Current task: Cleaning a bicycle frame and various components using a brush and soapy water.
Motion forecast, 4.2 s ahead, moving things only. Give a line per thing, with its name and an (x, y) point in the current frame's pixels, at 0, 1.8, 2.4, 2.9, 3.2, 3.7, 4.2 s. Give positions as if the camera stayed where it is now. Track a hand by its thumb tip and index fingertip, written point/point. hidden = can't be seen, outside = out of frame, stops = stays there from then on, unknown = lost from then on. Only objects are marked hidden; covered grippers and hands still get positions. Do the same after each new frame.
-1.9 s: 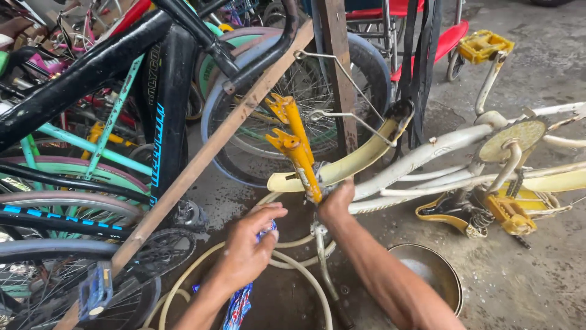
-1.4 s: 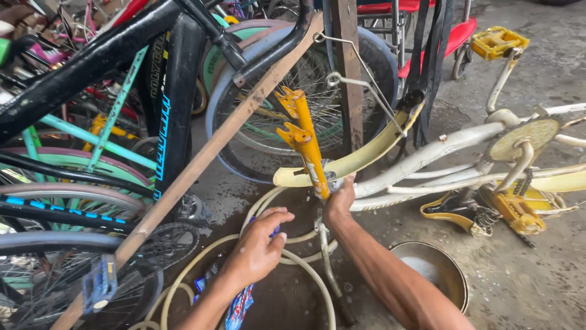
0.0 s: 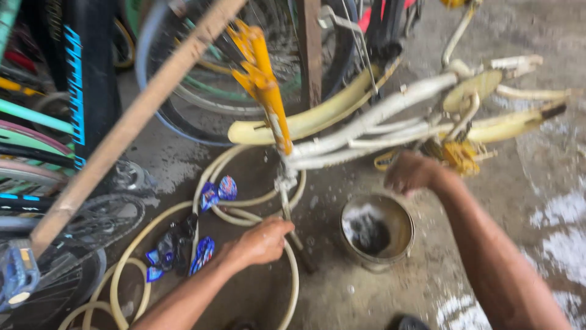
steel wool scrubber: (369, 232) hidden hidden hidden hidden (361, 238) (367, 214)
left hand: (280, 242)/(286, 236) (283, 266)/(282, 265) (283, 264)/(283, 265) unknown
right hand: (390, 187)/(385, 187) (355, 251)/(350, 246) unknown

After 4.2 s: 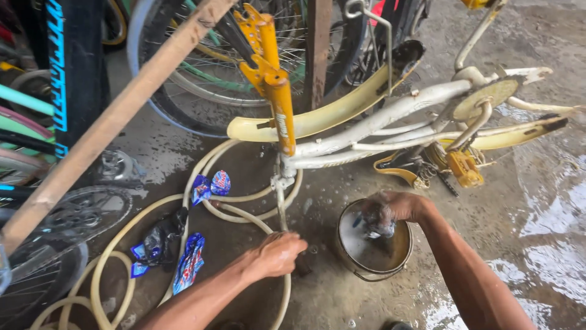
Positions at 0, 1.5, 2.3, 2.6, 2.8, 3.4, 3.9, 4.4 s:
steel wool scrubber: (377, 225) (440, 31) (538, 142) (491, 124) (560, 113) (552, 125) (557, 111) hidden
wire fender stay: (383, 27) (383, 27) (530, 86) (524, 85) (510, 86) (515, 89) (528, 86) (512, 90)
left hand: (290, 258)/(293, 256) (433, 50)/(421, 34) (519, 142)/(538, 129) (476, 139)/(488, 126) (537, 106)/(570, 84) (540, 132)/(539, 116) (533, 111)/(568, 93) (531, 121)/(540, 100)
right hand: (384, 228)/(365, 215) (411, 84)/(402, 83) outside (580, 105)/(579, 91) outside/(585, 98) outside outside outside

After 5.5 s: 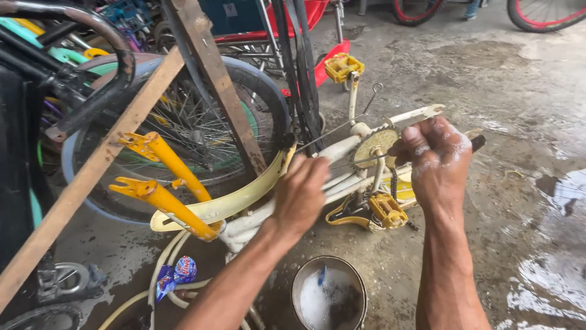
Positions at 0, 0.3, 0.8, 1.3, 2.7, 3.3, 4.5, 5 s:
steel wool scrubber: hidden hidden (314, 99) hidden (353, 294) hidden (186, 216) (196, 224)
wire fender stay: (353, 145) (338, 147) (335, 148) (333, 168) (343, 137) stops
left hand: (325, 173)/(332, 165) (345, 173)/(347, 167) (305, 105)/(313, 97) (350, 107)/(353, 102) (345, 299)/(345, 292) (343, 315)/(344, 302) (183, 243)/(195, 220) (183, 241)/(206, 220)
right hand: (410, 129)/(409, 136) (413, 130)/(411, 138) (417, 124)/(399, 133) (429, 137)/(404, 138) (391, 138)/(389, 132) (384, 157)/(381, 155) (217, 235)/(209, 199) (223, 215)/(218, 189)

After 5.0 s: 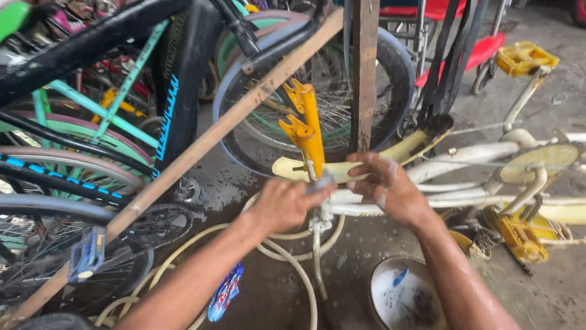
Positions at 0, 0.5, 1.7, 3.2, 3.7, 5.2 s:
steel wool scrubber: (321, 184) (305, 150) (313, 184) (321, 204) (305, 194) (311, 174)
left hand: (304, 197)/(335, 184) (289, 186)/(324, 170) (315, 195)/(306, 179) (331, 200)/(316, 191) (309, 196)/(304, 185) (312, 186)/(304, 170)
right hand: (352, 185)/(350, 159) (367, 179)/(363, 159) (325, 215)/(313, 175) (341, 183)/(327, 147) (287, 132)/(296, 110) (294, 109)/(303, 130)

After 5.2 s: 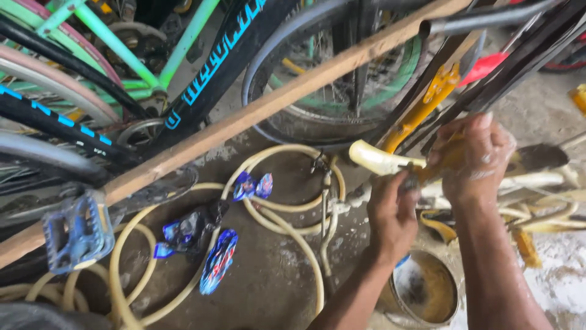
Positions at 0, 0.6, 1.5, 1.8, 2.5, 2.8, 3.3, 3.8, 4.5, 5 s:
steel wool scrubber: (409, 182) (397, 194) (412, 186) (416, 188) (437, 178) (494, 133) (487, 120) (438, 169) (393, 213) (405, 185)
left hand: (402, 193)/(403, 175) (398, 202)/(392, 181) (421, 201)/(404, 177) (420, 199)/(404, 178) (392, 204)/(397, 190) (377, 199)/(382, 186) (364, 198)/(366, 188) (355, 200)/(354, 190) (370, 214)/(371, 199) (416, 247)/(408, 232)
right hand: (485, 117)/(449, 137) (477, 120)/(451, 137) (479, 125)/(451, 143) (444, 165)/(448, 159) (439, 179)/(447, 158) (527, 116)/(492, 111) (532, 103)/(496, 108) (421, 196)/(421, 187) (390, 224)/(402, 219) (410, 282)/(416, 277)

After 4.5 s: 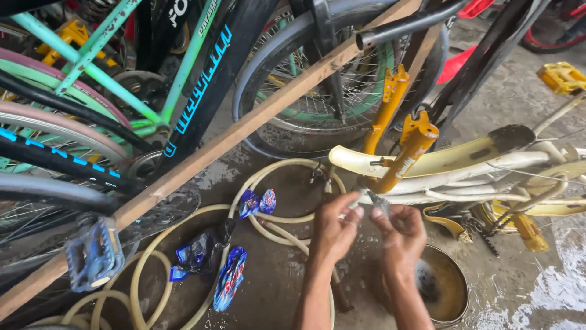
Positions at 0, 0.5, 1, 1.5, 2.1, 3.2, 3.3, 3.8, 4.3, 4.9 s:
steel wool scrubber: (377, 204) (382, 176) (388, 144) (394, 108) (376, 144) (369, 121) (368, 131) (381, 106) (396, 77) (410, 104)
left hand: (354, 208)/(353, 194) (401, 233)/(394, 220) (356, 224)/(351, 212) (342, 204)/(341, 197) (338, 203)/(337, 198) (365, 125)/(367, 113) (361, 130)/(366, 124) (376, 79)/(396, 73) (382, 78)/(394, 68) (419, 97)/(430, 93)
right hand: (375, 215)/(387, 209) (415, 271)/(420, 266) (420, 276)/(421, 275) (412, 111)/(407, 112) (371, 139)/(385, 135) (445, 122)/(406, 126) (428, 124)/(407, 132) (441, 122)/(404, 142) (421, 125)/(392, 144) (419, 122)/(392, 141)

